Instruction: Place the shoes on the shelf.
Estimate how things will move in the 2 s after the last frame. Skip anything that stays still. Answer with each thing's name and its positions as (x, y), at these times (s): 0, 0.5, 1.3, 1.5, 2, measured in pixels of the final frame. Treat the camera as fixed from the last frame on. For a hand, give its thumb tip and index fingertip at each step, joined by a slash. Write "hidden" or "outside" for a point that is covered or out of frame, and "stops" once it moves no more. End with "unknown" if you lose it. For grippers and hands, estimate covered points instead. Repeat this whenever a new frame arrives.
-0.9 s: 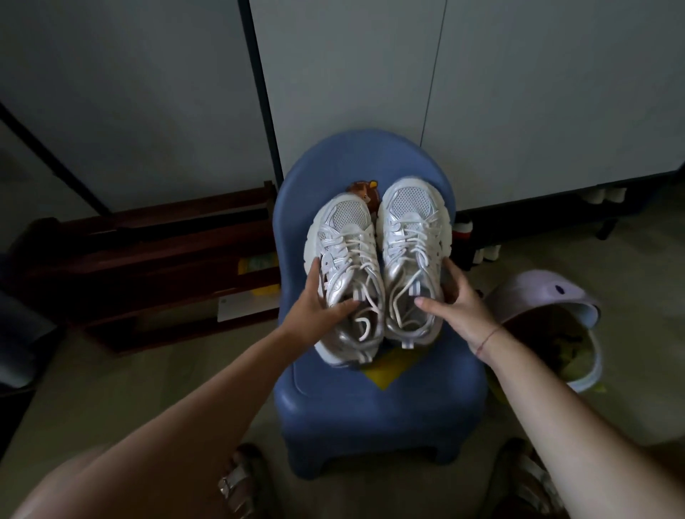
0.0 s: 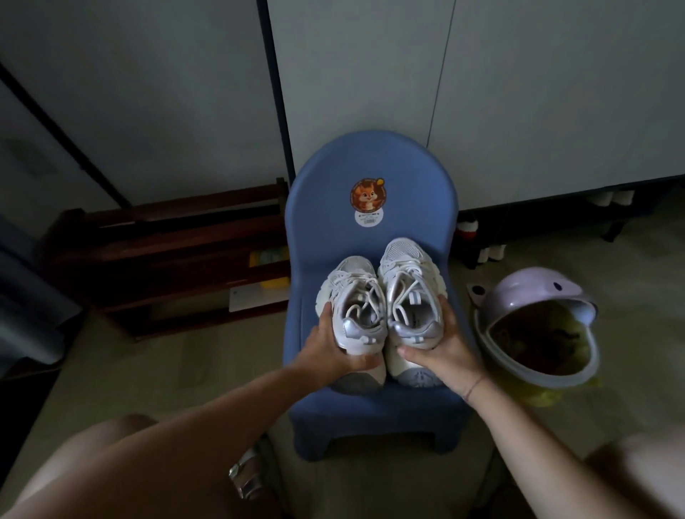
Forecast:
white and silver sneaker: (352, 319) (272, 255) (166, 182) (181, 185) (189, 201)
white and silver sneaker: (412, 308) (357, 236) (226, 176) (229, 180) (240, 195)
left hand: (381, 362)/(344, 302) (305, 301)/(276, 222) (193, 200)/(165, 164) (200, 201)/(173, 170) (201, 209)/(188, 193)
right hand: (394, 350)/(420, 302) (333, 291)/(361, 225) (212, 201)/(234, 165) (210, 194)/(237, 169) (226, 210)/(251, 190)

